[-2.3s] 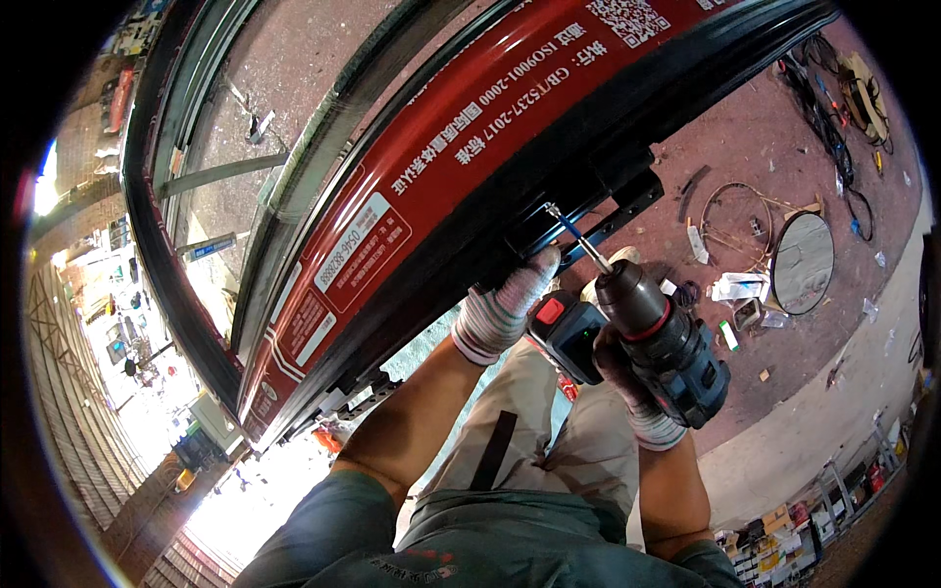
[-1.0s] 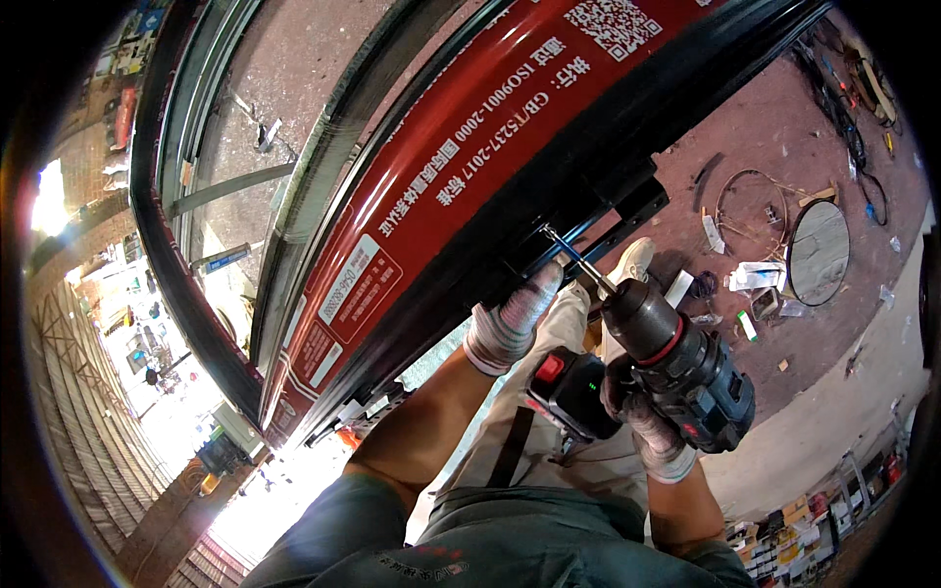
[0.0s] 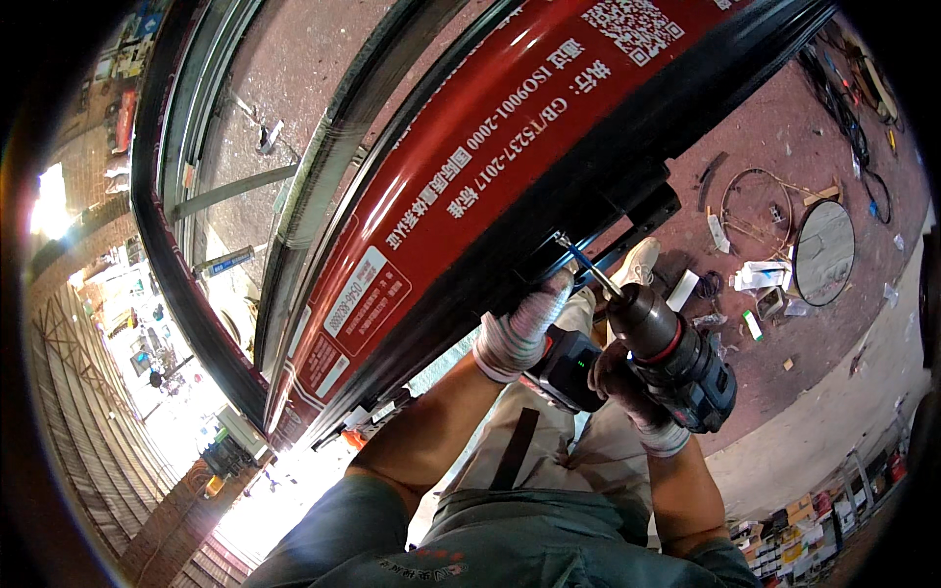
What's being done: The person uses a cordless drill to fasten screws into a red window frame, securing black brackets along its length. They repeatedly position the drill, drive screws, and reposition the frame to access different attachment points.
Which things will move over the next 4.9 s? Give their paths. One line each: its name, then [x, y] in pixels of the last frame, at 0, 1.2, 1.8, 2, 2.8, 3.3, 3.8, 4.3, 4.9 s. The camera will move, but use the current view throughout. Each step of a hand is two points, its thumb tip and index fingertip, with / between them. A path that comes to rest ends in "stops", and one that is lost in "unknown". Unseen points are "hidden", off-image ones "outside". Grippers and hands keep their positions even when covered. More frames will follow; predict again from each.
cordless drill: [665, 357] [668, 346] [650, 400] [648, 389] [646, 382] [647, 386] [643, 385] [633, 398] [614, 405]
left hand: [558, 281]/[559, 248] [555, 287]/[569, 251] [560, 274]/[589, 237] [563, 267]/[594, 242] [509, 423]/[513, 418] [542, 151]/[483, 105] [506, 141]/[482, 110] [481, 147]/[455, 114] [487, 135]/[465, 97]
right hand: [594, 389]/[602, 355] [616, 385]/[602, 369] [616, 389]/[640, 357] [630, 376]/[645, 347] [631, 384]/[627, 353] [637, 345]/[607, 352] [624, 374]/[614, 348] [625, 380]/[617, 346] [569, 433]/[561, 409]

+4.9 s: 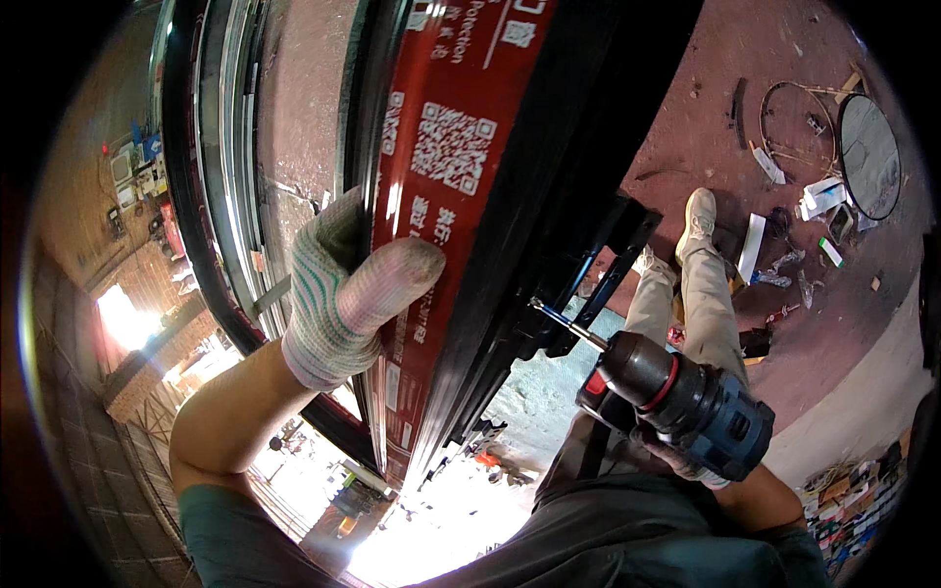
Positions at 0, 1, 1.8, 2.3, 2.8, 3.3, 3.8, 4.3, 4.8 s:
cordless drill: [679, 397] [681, 350] [695, 328] [752, 301] [791, 308] [832, 336] [814, 336] [820, 346] [851, 380]
left hand: [420, 259]/[414, 202] [382, 217]/[382, 206] [527, 338]/[528, 287] [577, 325]/[547, 298] [544, 320]/[521, 320] [529, 295]/[502, 305] [541, 296]/[519, 298] [717, 571]/[709, 542] outside
right hand: [637, 432]/[629, 409] [653, 365]/[641, 357] [654, 387]/[646, 342] [744, 322]/[708, 322] [759, 351]/[756, 330] [807, 368]/[812, 334] [788, 367]/[793, 337] [796, 371]/[800, 353] [814, 429]/[819, 405]

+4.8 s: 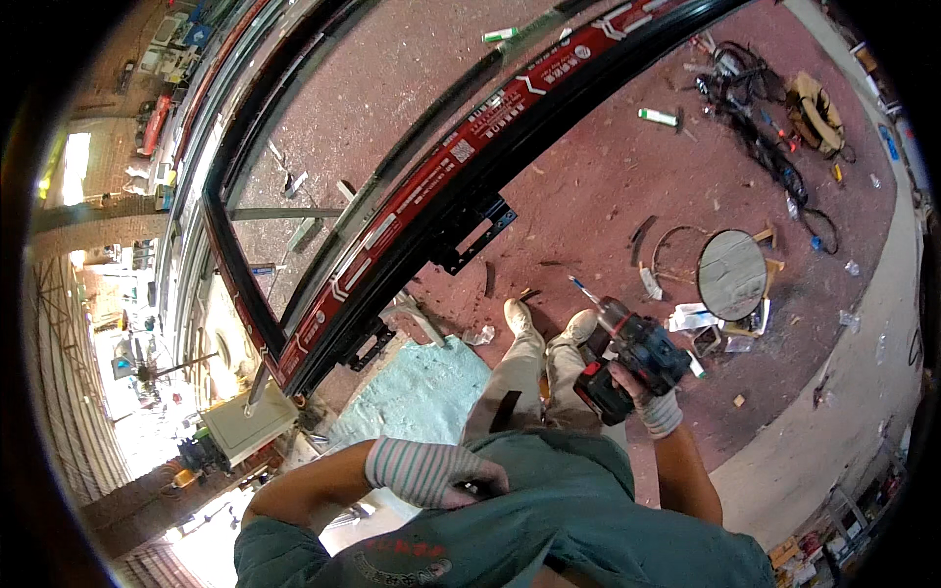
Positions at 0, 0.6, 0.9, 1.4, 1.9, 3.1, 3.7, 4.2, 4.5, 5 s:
cordless drill: [637, 345] [558, 435] [459, 495] [413, 494] [420, 480] [430, 400] [423, 381] [415, 380] [420, 387] [421, 411]
left hand: [483, 514]/[498, 500] [363, 454]/[384, 441] [303, 427]/[327, 425] [281, 397]/[297, 405] [287, 389]/[307, 403] [357, 339]/[358, 353] [361, 341]/[366, 347] [360, 349]/[364, 347] [340, 376]/[343, 370] [354, 388]/[340, 361]
right hand: [608, 374]/[612, 362] [537, 458]/[534, 439] [442, 498]/[437, 484] [405, 496]/[396, 487] [409, 491]/[409, 472] [416, 411]/[420, 396] [413, 389]/[414, 376] [408, 383]/[411, 377] [407, 393]/[407, 375] [400, 415]/[403, 400]

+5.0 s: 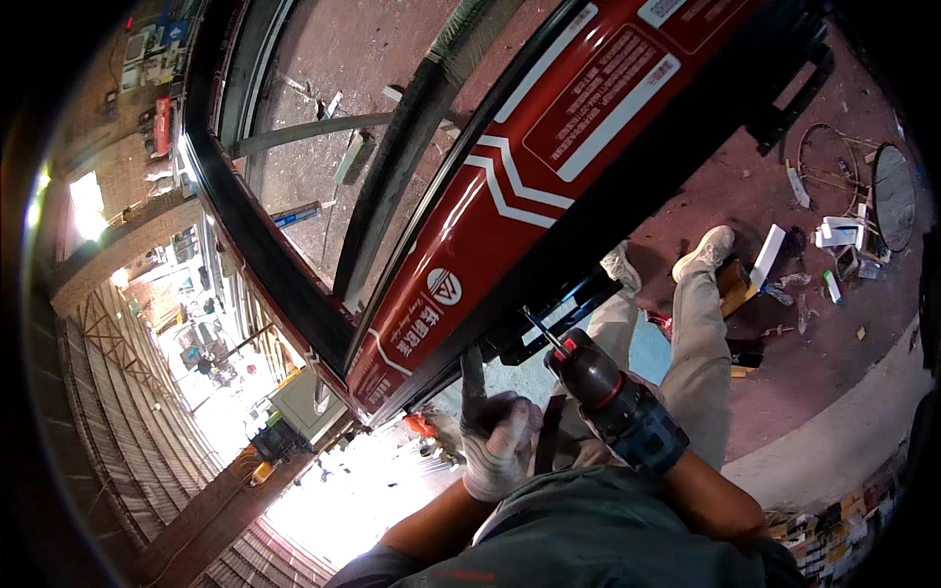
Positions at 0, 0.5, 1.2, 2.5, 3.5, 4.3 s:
left hand: [520, 408]/[470, 349] [526, 415]/[464, 353] [527, 415]/[464, 352] [524, 407]/[456, 354] [502, 389]/[487, 371] [520, 396]/[457, 348]
right hand: [582, 416]/[582, 387] [590, 420]/[585, 375] [596, 419]/[586, 375] [593, 422]/[590, 380] [603, 405]/[599, 377] [602, 420]/[601, 380]

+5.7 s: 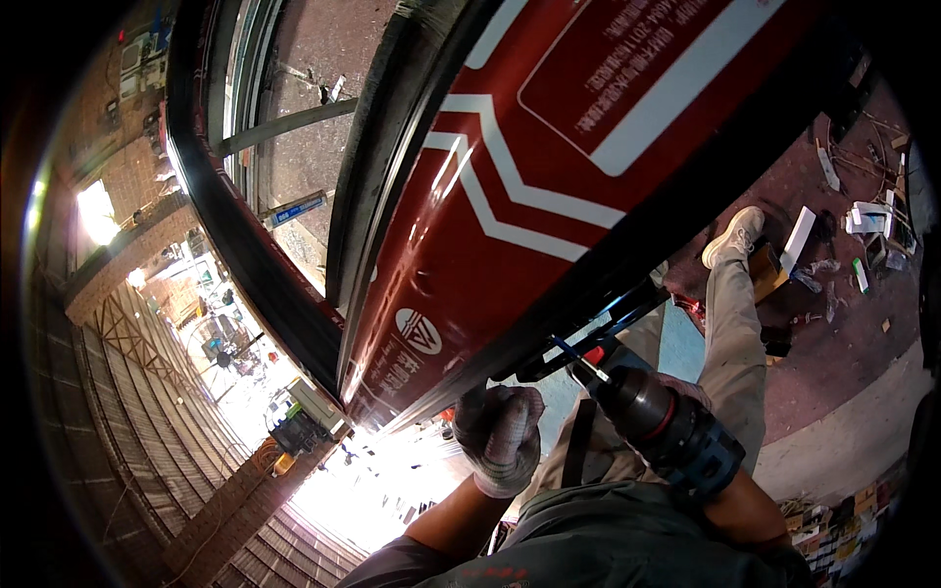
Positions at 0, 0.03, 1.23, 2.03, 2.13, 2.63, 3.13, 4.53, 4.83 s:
cordless drill: [666, 426] [666, 427] [662, 433] [660, 443] [658, 447] [660, 445] [664, 440] [723, 361] [741, 374]
left hand: [517, 406]/[487, 375] [520, 407]/[484, 372] [510, 409]/[497, 388] [509, 397]/[502, 364] [510, 398]/[501, 365] [515, 402]/[502, 386] [519, 408]/[496, 375] [567, 348]/[548, 309] [569, 355]/[550, 315]
right hand: [635, 416]/[645, 381] [633, 417]/[639, 384] [624, 444]/[635, 397] [622, 456]/[633, 409] [622, 458]/[630, 410] [635, 444]/[633, 408] [634, 439]/[629, 394] [691, 378]/[691, 340] [708, 387]/[713, 357]

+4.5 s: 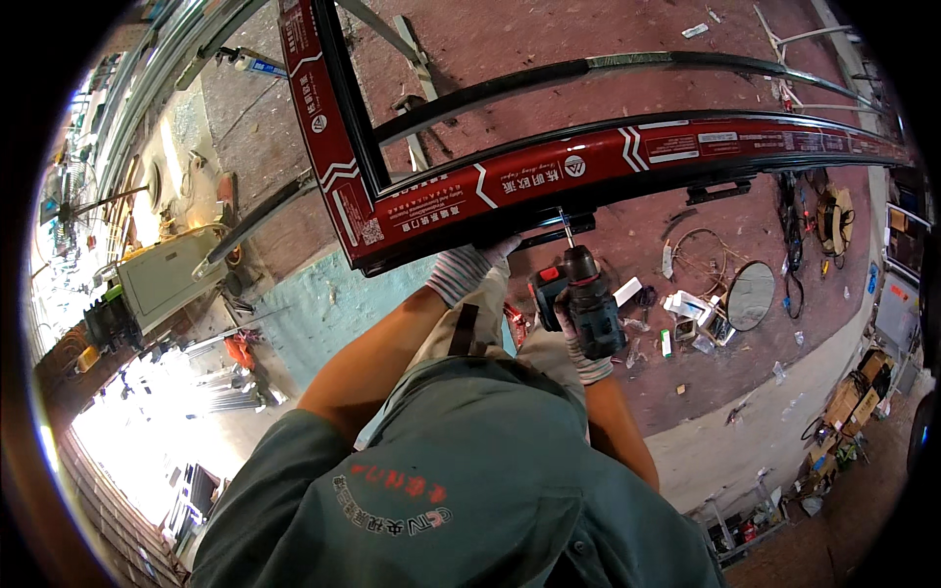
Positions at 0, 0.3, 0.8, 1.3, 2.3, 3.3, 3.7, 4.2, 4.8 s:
cordless drill: [585, 301] [594, 315] [614, 356] [640, 392] [635, 441] [613, 413] [566, 327] [533, 299] [536, 314]
left hand: [518, 244]/[506, 222] [512, 252]/[502, 228] [514, 276]/[519, 279] [581, 332]/[575, 334] [553, 374]/[573, 347] [508, 341]/[555, 338] [487, 248]/[479, 249] [496, 239]/[479, 234] [477, 266]/[478, 238]
right hand: [563, 307]/[565, 285] [572, 317]/[574, 303] [592, 369]/[598, 344] [613, 404]/[617, 385] [616, 453]/[618, 437] [585, 415]/[592, 397] [544, 343]/[544, 322] [549, 316]/[529, 287] [520, 326]/[518, 306]

